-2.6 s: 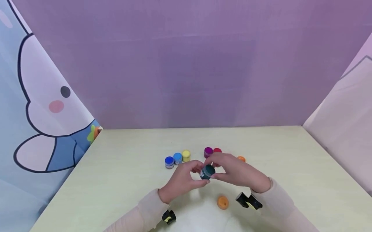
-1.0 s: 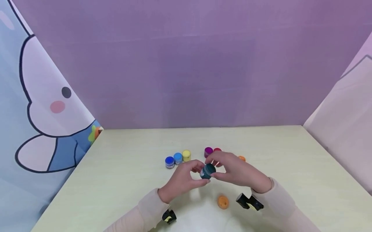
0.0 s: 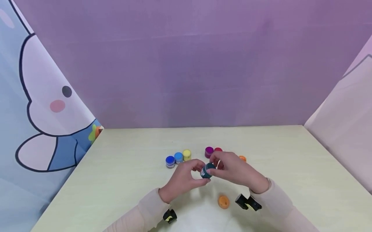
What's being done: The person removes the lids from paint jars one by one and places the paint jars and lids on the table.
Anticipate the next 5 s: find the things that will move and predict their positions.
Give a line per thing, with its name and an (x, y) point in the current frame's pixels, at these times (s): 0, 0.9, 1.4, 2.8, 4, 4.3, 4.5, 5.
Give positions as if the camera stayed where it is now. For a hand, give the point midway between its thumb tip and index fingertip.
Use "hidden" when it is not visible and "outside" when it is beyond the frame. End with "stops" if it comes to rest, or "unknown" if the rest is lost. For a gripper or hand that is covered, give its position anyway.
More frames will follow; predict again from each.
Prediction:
dark green jar lid: (210, 168) (210, 168) (210, 170) (215, 164) (237, 198) stops
right hand: (208, 170) (206, 170) (208, 173) (212, 166) (233, 202) (231, 202) (223, 188) (203, 173)

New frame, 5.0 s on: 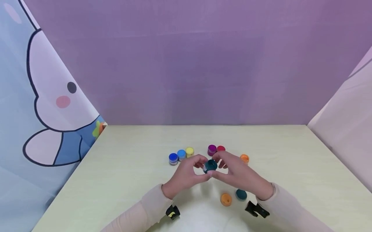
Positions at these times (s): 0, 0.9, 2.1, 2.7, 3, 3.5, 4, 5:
dark green paint jar: (210, 167) (210, 170) (226, 158) (231, 150) (230, 151) (233, 154) stops
left hand: (210, 170) (209, 174) (208, 171) (206, 172) (205, 174) stops
right hand: (208, 168) (207, 171) (222, 160) (228, 152) (228, 153) (227, 152) (219, 152) (219, 148)

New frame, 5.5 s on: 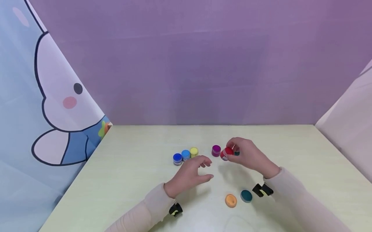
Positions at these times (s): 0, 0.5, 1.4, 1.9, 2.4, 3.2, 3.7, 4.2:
red paint jar: (225, 156) (216, 168) (214, 173) (214, 175) (213, 176) (215, 179) (214, 175) (216, 178)
red jar lid: (228, 151) (220, 165) (219, 169) (219, 171) (219, 172) (221, 177) (220, 171) (222, 174)
left hand: (211, 170) (214, 170) (216, 176) (217, 178) stops
right hand: (226, 153) (218, 166) (216, 172) (217, 174) (216, 177) (218, 180) (216, 174) (218, 178)

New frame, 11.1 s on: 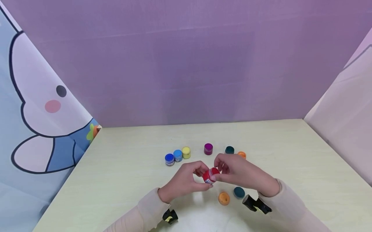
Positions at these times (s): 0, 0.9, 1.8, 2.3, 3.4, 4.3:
red jar lid: (214, 172) (214, 172) (217, 171) (229, 171) (251, 189) (252, 194)
left hand: (211, 180) (211, 179) (212, 179) (209, 174) stops
right hand: (213, 175) (211, 175) (215, 174) (226, 175) (248, 192) (216, 172)

